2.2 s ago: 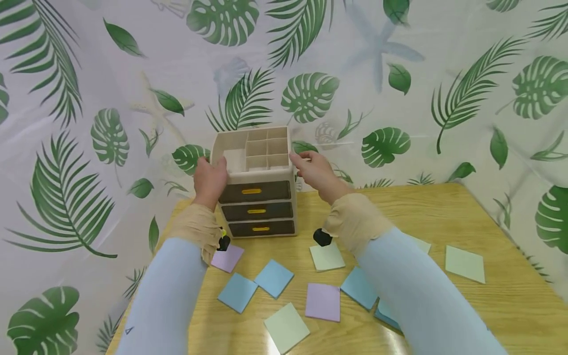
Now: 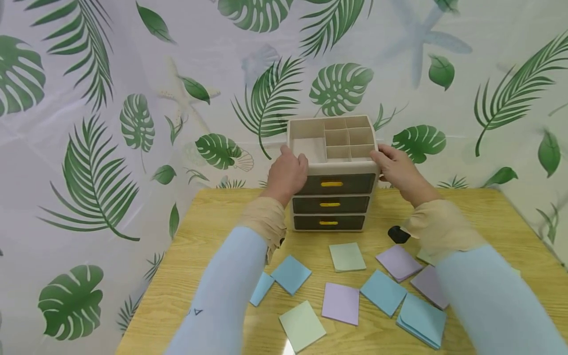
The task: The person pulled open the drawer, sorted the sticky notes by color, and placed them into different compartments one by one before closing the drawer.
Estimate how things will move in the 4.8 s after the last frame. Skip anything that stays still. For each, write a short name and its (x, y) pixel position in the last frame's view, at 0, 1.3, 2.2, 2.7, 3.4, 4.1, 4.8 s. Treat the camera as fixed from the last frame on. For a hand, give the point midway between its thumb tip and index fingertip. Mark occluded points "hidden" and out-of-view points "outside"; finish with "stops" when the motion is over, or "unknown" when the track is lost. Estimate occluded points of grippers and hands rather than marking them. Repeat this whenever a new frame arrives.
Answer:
translucent gray drawer with yellow handle: (333, 183) (341, 183) (343, 183) (343, 186) (345, 203) (346, 211) (346, 211)
left hand: (303, 157) (328, 187) (346, 185) (344, 187) (347, 211) (349, 222) (361, 251)
right hand: (371, 150) (381, 132) stops

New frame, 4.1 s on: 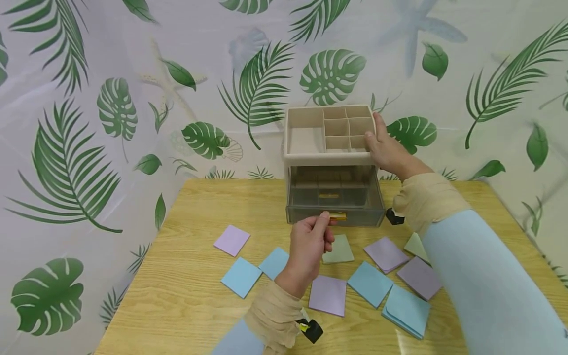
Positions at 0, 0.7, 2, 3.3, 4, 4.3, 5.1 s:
light green sticky note pad: (339, 248) (339, 248) (338, 249) (330, 255) (314, 181) (314, 176) (321, 195)
left hand: (338, 215) (350, 245) (330, 244) (318, 233) (308, 167) (309, 163) (321, 182)

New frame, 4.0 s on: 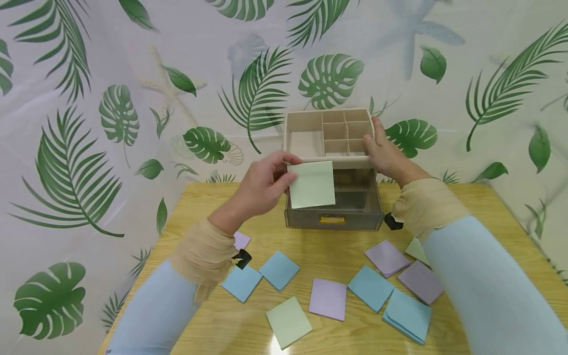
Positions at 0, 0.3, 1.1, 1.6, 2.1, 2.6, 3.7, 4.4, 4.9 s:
light green sticky note pad: (311, 184) (311, 179) (319, 198) (316, 201) (310, 201) (311, 202) stops
left hand: (306, 170) (307, 167) (320, 185) (314, 190) (314, 190) (315, 190) (308, 225) (300, 262) (295, 264)

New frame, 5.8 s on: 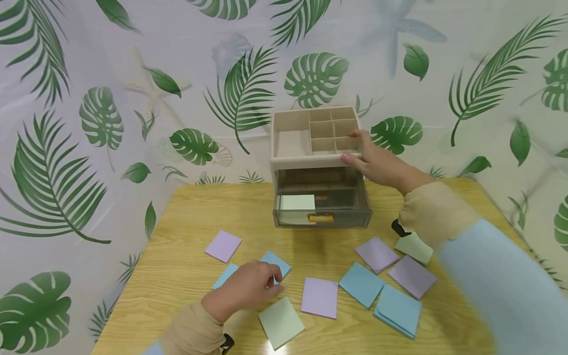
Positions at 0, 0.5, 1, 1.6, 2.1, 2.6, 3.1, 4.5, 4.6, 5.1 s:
light green sticky note pad: (281, 322) (281, 322) (283, 323) (284, 323) (286, 325) (287, 289) (304, 244) (343, 195) (344, 199) (346, 201)
left hand: (291, 277) (288, 283) (290, 292) (290, 302) (292, 301) (295, 264) (310, 221) (347, 182) (348, 186) (350, 188)
right hand: (351, 149) (357, 159) (361, 160) (367, 212) stops

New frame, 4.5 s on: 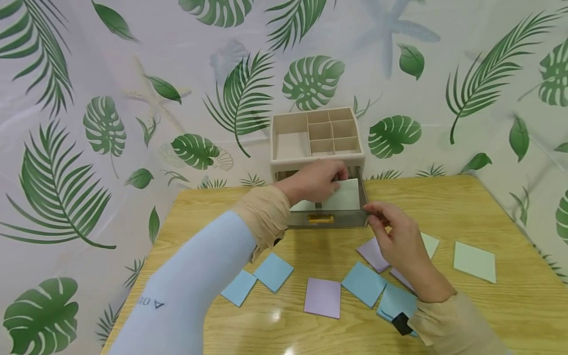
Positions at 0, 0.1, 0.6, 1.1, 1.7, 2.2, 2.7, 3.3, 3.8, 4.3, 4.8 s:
left hand: (346, 182) (347, 186) (349, 188) (346, 201) (342, 203) (284, 158) (284, 137) (294, 164) stops
right hand: (370, 209) (370, 210) (369, 209) (370, 209) (370, 209) (383, 209) (393, 226) (413, 229) (420, 228) stops

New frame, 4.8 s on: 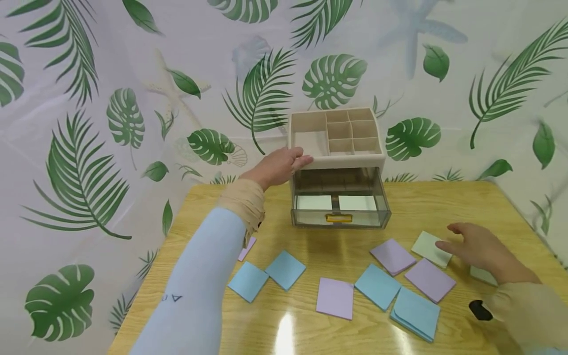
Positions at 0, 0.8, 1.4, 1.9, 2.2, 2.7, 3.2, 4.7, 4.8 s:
light green sticky note pad: (432, 248) (430, 249) (430, 249) (432, 250) (431, 249) (430, 249) (434, 239) (351, 190) (344, 184)
right hand: (437, 229) (431, 241) (431, 241) (431, 239) (431, 239) (431, 237) (435, 217) (400, 173) (391, 170)

